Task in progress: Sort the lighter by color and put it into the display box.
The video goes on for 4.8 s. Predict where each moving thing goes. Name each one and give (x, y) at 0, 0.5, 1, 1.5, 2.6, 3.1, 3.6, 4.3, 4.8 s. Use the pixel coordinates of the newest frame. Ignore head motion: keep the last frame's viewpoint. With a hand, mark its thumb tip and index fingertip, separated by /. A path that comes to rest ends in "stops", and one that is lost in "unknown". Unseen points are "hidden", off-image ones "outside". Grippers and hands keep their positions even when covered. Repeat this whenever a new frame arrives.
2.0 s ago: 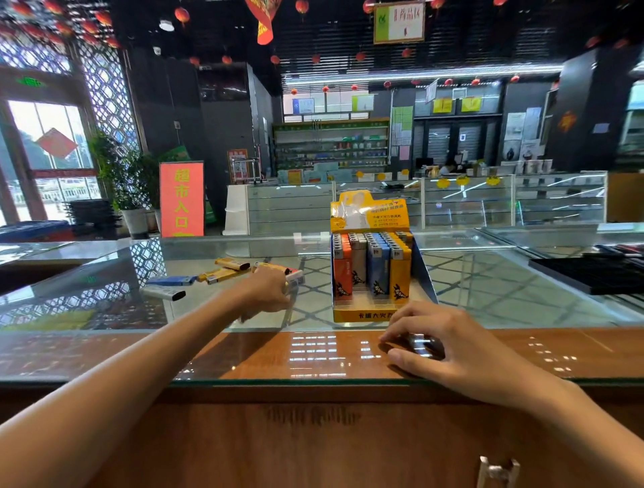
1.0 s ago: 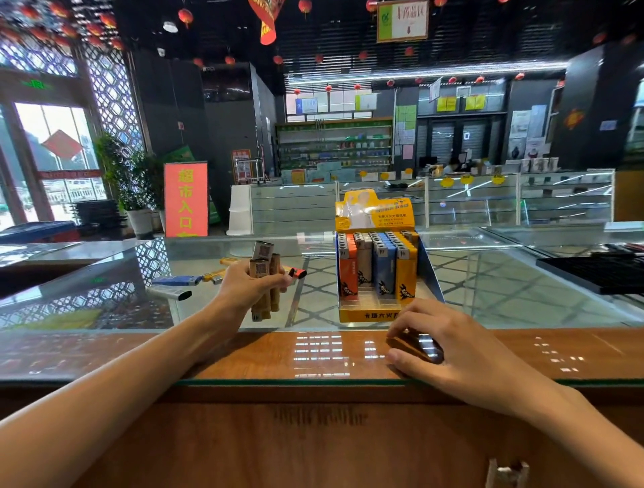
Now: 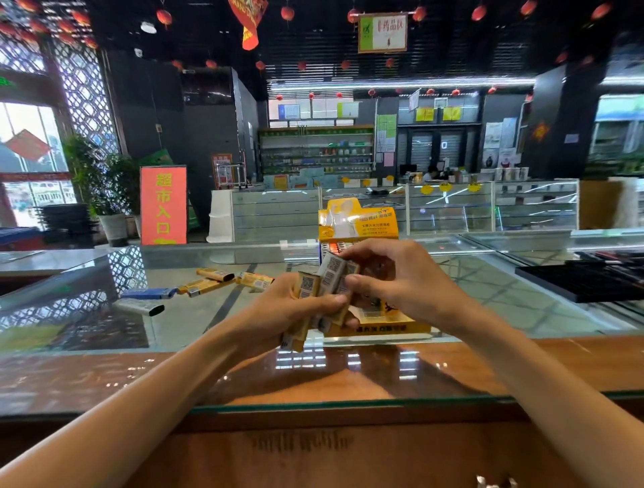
yellow lighter: (340, 305) (374, 289) (434, 271) (433, 268) (396, 259) hidden hidden hidden hidden
grey lighter: (329, 282) (314, 270) (315, 275) (315, 276) (320, 274) (345, 278) (399, 266) (360, 240) (347, 270)
yellow lighter: (300, 312) (291, 305) (293, 309) (292, 311) (288, 309) (287, 304) (279, 304) (278, 308) (286, 314)
left hand: (343, 299)/(354, 294) (331, 285)/(342, 286) (332, 287)/(345, 291) (330, 288)/(337, 295) (325, 288)/(330, 274) (324, 287)/(330, 281) (304, 261)/(325, 274) (309, 266)/(327, 284) (306, 285)/(310, 283)
right hand: (342, 280)/(335, 253) (369, 295)/(365, 285) (437, 253)/(407, 269) (423, 257)/(421, 251) (399, 239)/(393, 222) (352, 290)/(340, 278) (393, 268)/(379, 256) (349, 225)/(359, 228) (350, 245)/(345, 245)

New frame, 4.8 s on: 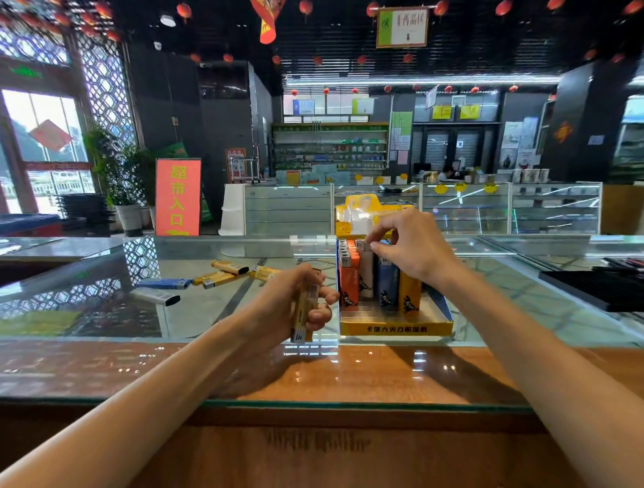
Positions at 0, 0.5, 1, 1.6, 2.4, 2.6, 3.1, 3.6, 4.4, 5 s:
yellow lighter: (303, 310) (309, 305) (317, 300) (318, 290) (426, 299) (424, 308) (415, 318) (431, 298) (419, 265) (418, 267)
left hand: (324, 281)/(328, 280) (328, 280)/(332, 278) (330, 276)/(343, 274) (325, 263)/(339, 259) (337, 332)/(340, 322) (339, 334)/(341, 323) (338, 335)/(342, 325) (338, 335)/(342, 326) (339, 336)/(343, 326) (168, 280)/(184, 270)
right hand: (369, 243)/(364, 242) (370, 248)/(362, 240) (360, 245)/(363, 236) (345, 306)/(342, 300) (425, 277)/(423, 271) (417, 291)/(415, 273) (408, 305)/(404, 279) (444, 285)/(425, 264) (419, 257)/(417, 239) (306, 351)/(294, 324)

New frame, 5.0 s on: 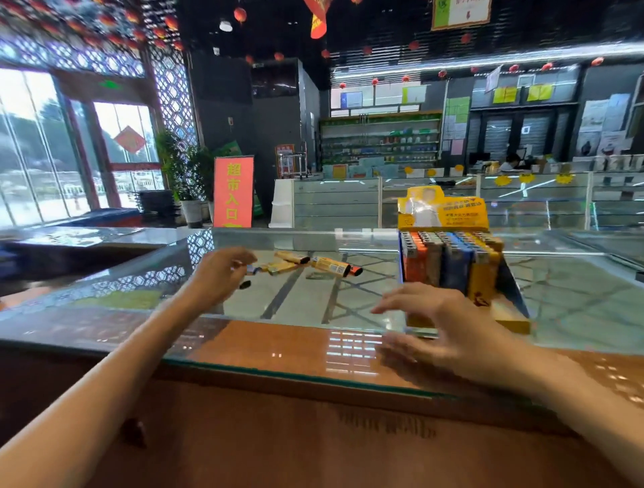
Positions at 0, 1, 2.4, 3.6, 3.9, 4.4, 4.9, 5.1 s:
blue lighter: hidden hidden (276, 300) (322, 256) (327, 265) (309, 264) (280, 262) (271, 268)
grey lighter: hidden hidden (276, 311) hidden hidden hidden (289, 270) (280, 275)
yellow lighter: (272, 265) (272, 265) (272, 265) (272, 265) (308, 297) (308, 291) (305, 282) (301, 285)
yellow lighter: (293, 257) (293, 257) (293, 257) hidden hidden hidden (300, 270) (292, 276)
yellow lighter: (283, 268) (291, 273) (326, 291) stops
left hand: (242, 267)/(255, 258) (286, 284)/(300, 270) (279, 317)/(290, 297) (324, 270)/(321, 266) (345, 291)/(327, 297) (331, 295)/(302, 282) (316, 271)/(307, 263) (314, 279)/(306, 279)
right hand: (380, 337)/(363, 312) (384, 349)/(361, 332) (445, 368)/(418, 351) (448, 365)/(421, 349) (447, 362)/(421, 348) (449, 365)/(422, 350) (447, 363)/(421, 347) (443, 364)/(421, 347)

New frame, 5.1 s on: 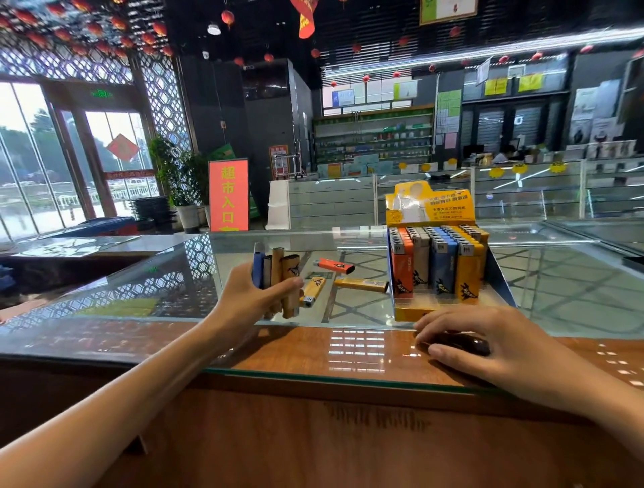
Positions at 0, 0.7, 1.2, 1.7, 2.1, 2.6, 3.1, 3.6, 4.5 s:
blue lighter: (258, 271) (386, 257) (357, 250) (359, 255) (361, 257) (361, 257) (360, 255) (370, 261) (357, 253)
grey lighter: (267, 277) (392, 281) (366, 275) (367, 278) (368, 282) (373, 282) (370, 284) (379, 291) (369, 283)
yellow lighter: (291, 286) (427, 298) (439, 315) (511, 273) (529, 244) (491, 247) (482, 256) stops
yellow lighter: (277, 278) (414, 276) (382, 269) (382, 274) (383, 279) (387, 274) (390, 275) (404, 287) (510, 237)
left hand: (302, 280)/(296, 279) (432, 294)/(430, 281) (408, 274)/(398, 271) (408, 278)/(396, 277) (408, 278)/(395, 278) (396, 267)/(401, 272) (392, 261)/(401, 260) (406, 275)/(400, 285) (392, 256)/(395, 265)
right hand: (428, 357)/(408, 341) (438, 276)/(430, 255) (461, 314)/(448, 313) (526, 301)/(498, 274) (513, 245)/(512, 245) (480, 260)/(485, 237) (485, 249)/(485, 237) (415, 259)/(397, 235) (510, 256)/(502, 238)

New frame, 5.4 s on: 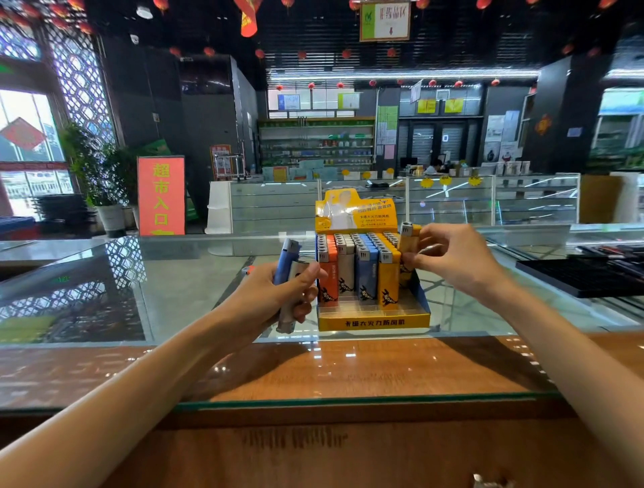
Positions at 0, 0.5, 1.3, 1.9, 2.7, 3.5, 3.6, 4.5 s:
blue lighter: (286, 265) (293, 274) (306, 274) (307, 276) (289, 275) (305, 277) (305, 275) (368, 273)
grey lighter: (292, 297) (302, 297) (314, 306) (324, 304) (349, 252) (346, 269) stops
yellow lighter: (408, 252) (405, 264) hidden hidden hidden hidden hidden (404, 268)
left hand: (318, 267)/(326, 279) (318, 288)/(315, 287) (326, 288)/(336, 297) (323, 279)/(332, 300) (304, 254)/(323, 272) (315, 276)/(331, 273) (316, 275)/(332, 270) (325, 363)/(338, 346)
right hand: (400, 258)/(402, 243) (403, 256)/(407, 234) (335, 273)/(328, 242) (324, 310)/(326, 288) (342, 247)/(346, 236) (328, 236)/(323, 216) (313, 255)/(314, 238) (367, 259)/(367, 240)

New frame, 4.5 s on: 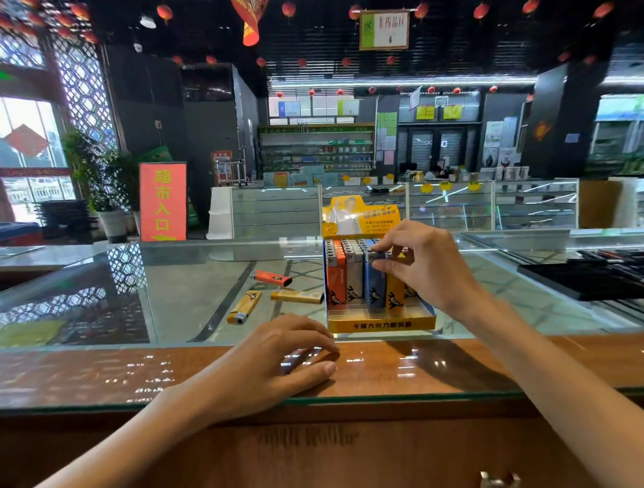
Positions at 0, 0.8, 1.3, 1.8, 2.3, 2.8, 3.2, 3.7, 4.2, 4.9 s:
yellow lighter: (243, 307) (243, 300) (303, 287) (274, 266) (263, 274) (312, 255) (326, 271) (316, 271) (320, 277) (322, 278)
yellow lighter: (297, 296) (297, 296) (297, 296) (272, 281) (284, 292) (305, 310) (353, 324) (364, 303) (433, 285) (427, 281)
red-orange lighter: (273, 279) (273, 279) (260, 287) (248, 294) (237, 301) (276, 304) (334, 308) (326, 308) (331, 312) (333, 310)
left hand: (337, 362)/(348, 347) (253, 301)/(229, 314) (303, 291)/(304, 282) (272, 281)/(276, 273) (270, 293)/(259, 290) (328, 281)/(328, 289) (353, 297)/(364, 298) (344, 288)/(355, 296) (348, 300)/(356, 302) (349, 302)/(357, 304)
right hand: (374, 264)/(374, 245) (407, 370)/(392, 357) (411, 365)/(395, 354) (411, 365)/(396, 356) (410, 374)/(397, 353) (401, 369)/(393, 349) (370, 309)/(367, 297) (365, 326)/(367, 307) (433, 273)/(428, 272) (424, 261)/(418, 259)

